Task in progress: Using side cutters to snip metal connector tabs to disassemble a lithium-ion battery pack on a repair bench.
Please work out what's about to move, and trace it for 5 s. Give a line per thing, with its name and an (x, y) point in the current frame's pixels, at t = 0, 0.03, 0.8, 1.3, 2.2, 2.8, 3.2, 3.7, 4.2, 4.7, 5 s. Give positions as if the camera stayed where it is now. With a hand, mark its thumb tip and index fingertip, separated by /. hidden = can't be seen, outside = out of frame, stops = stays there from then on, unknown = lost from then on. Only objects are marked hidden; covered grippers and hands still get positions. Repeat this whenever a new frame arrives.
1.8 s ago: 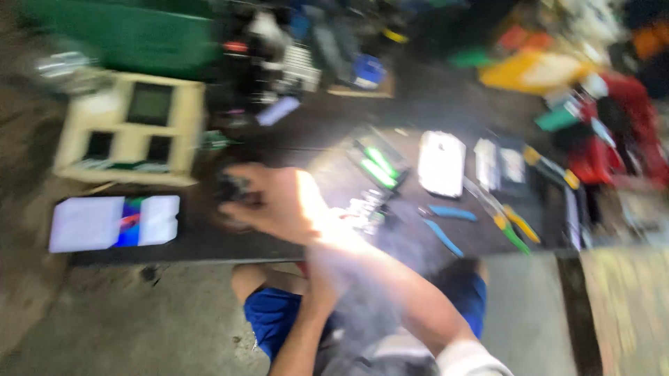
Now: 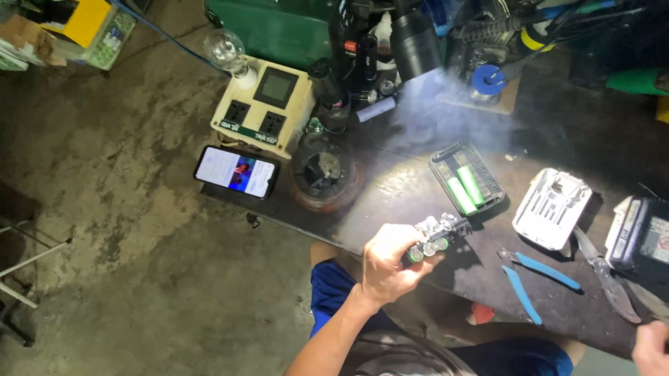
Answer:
grey metal blade tool: (605, 275) (605, 275) (589, 290) (493, 297) (471, 250) (467, 246) (466, 246) (467, 246) (468, 247) (469, 251) (464, 255)
green and yellow pliers: (650, 301) (653, 309) outside stops
left hand: (440, 254)/(422, 237) (440, 254)/(424, 237) (445, 254)/(418, 228) (449, 250)/(439, 225) (453, 250)/(443, 229) (458, 247)/(442, 228) (456, 248)/(442, 229) (458, 249)/(443, 232) (459, 252)/(444, 234) (458, 254)/(444, 230) (454, 258)/(441, 233)
right hand: (664, 335)/(658, 333) (657, 328)/(651, 323) (610, 330)/(610, 305) (501, 321)/(502, 300) (478, 257)/(487, 253) (474, 254)/(486, 249) (474, 253)/(482, 249) (474, 251)/(483, 249) (476, 253)/(484, 253) (476, 262)/(485, 262) (468, 265)/(481, 273)

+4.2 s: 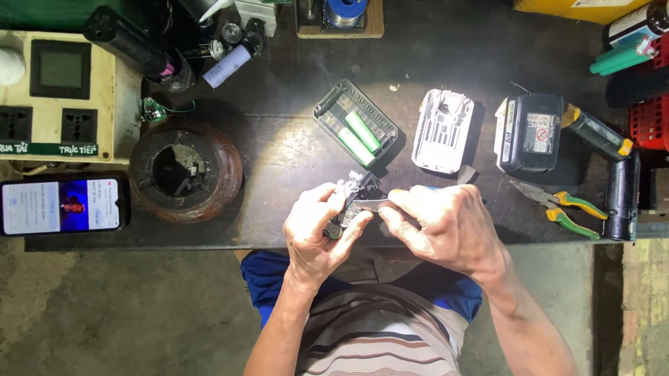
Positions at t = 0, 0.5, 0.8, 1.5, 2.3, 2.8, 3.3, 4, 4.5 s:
blue-handled side cutters: (434, 197) (434, 197) (434, 197) (434, 197) (432, 203) (426, 223) (399, 220) stops
grey metal blade tool: (376, 205) (378, 210) (376, 213) (417, 220) (527, 201) stops
left hand: (369, 213)/(348, 200) (369, 216)/(347, 196) (366, 221)/(345, 200) (361, 223)/(336, 208) (366, 218)/(346, 203) stops
right hand: (384, 211)/(394, 206) (387, 222)/(396, 216) (382, 224)/(396, 226) (433, 233)/(443, 219) (416, 228)/(443, 212) (411, 241)/(433, 236) (381, 234)/(393, 200) (382, 233)/(388, 199) (385, 226)/(387, 202)

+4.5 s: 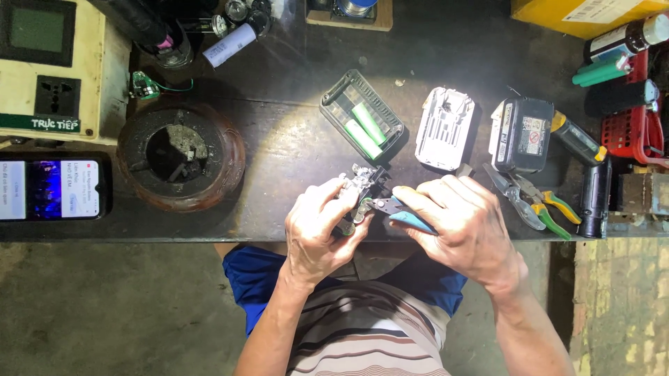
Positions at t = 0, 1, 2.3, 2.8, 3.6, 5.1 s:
blue-handled side cutters: (400, 211) (404, 211) (405, 206) (402, 206) (402, 196) (403, 201)
right hand: (393, 219)/(396, 195) (403, 225)/(399, 186) (406, 214)/(396, 182) (393, 214)/(412, 186) (390, 212)/(419, 183) (411, 204)/(429, 185)

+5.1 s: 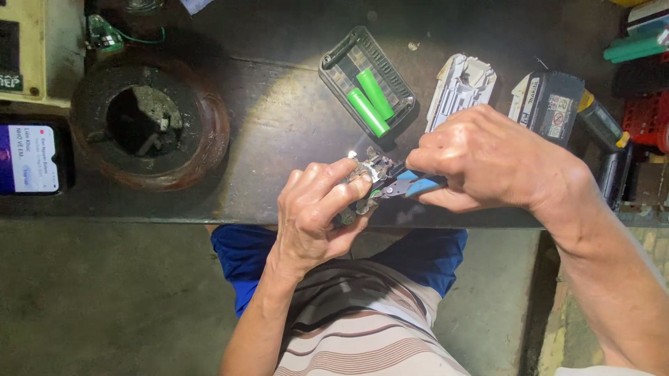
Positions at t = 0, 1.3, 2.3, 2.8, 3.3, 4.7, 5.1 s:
blue-handled side cutters: (408, 186) (398, 198) (401, 203) (391, 206) (397, 207) (393, 209) (402, 207)
left hand: (369, 204)/(363, 187) (366, 192)/(352, 185) (367, 190)/(355, 187) (365, 188)/(355, 185) stops
right hand: (417, 190)/(439, 170) (401, 208)/(415, 179) (391, 213)/(405, 195) (389, 225)/(413, 198) (387, 215)/(407, 206) (383, 221)/(417, 225) (388, 216)/(431, 231)

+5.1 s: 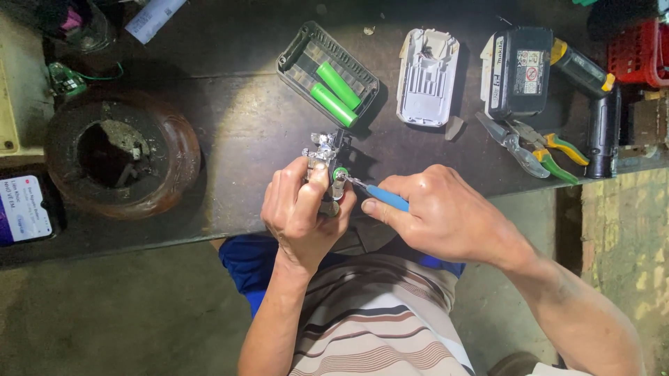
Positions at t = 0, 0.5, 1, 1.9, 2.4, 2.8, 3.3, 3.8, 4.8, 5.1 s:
blue-handled side cutters: (382, 194) (404, 177) (386, 178) (374, 176) (378, 178) (379, 181) (380, 180) (374, 183) (380, 189) (378, 189)
left hand: (340, 178)/(324, 176) (339, 185)/(329, 166) (341, 187)/(332, 167) (343, 187)/(329, 168) (340, 186)/(326, 169) (344, 185)/(333, 164) (344, 186)/(329, 172) stops
right hand: (369, 205)/(414, 213) (414, 178)/(410, 149) (375, 175)/(381, 141) (398, 134)/(386, 144) (411, 157)/(394, 156) (395, 168)/(384, 166) (392, 171)/(380, 143) (406, 165)/(387, 148) (379, 183)/(388, 155) (393, 172)/(394, 169)

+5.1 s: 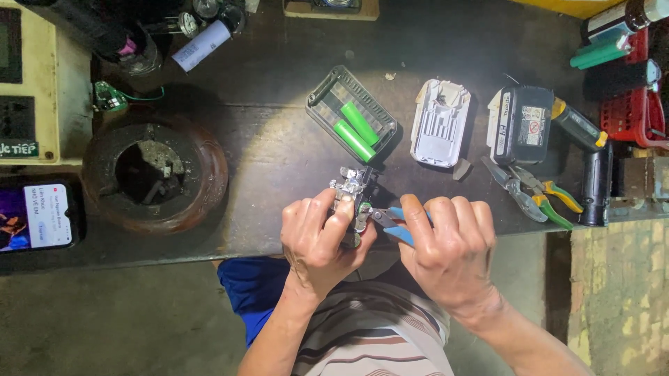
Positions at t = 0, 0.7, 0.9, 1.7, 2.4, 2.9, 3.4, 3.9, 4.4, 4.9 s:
blue-handled side cutters: (394, 221) (481, 228) (420, 237) (390, 234) (395, 233) (399, 235) (400, 236) (396, 236) (399, 242) (405, 236)
left hand: (366, 213)/(348, 204) (364, 212)/(349, 208) (371, 219)/(348, 207) (373, 228)/(356, 208) (375, 227)/(359, 208) (376, 223)/(360, 209) (370, 222)/(359, 207) (373, 221)/(358, 207) (373, 224)/(355, 207) (378, 251)/(357, 210)
right hand: (410, 207)/(410, 204) (470, 220)/(475, 210) (404, 245)/(413, 212) (382, 247)/(388, 213) (387, 244)/(395, 214) (391, 248)/(399, 220) (396, 247)/(398, 223) (389, 241)/(400, 218) (391, 251)/(401, 233) (402, 246)/(407, 220)

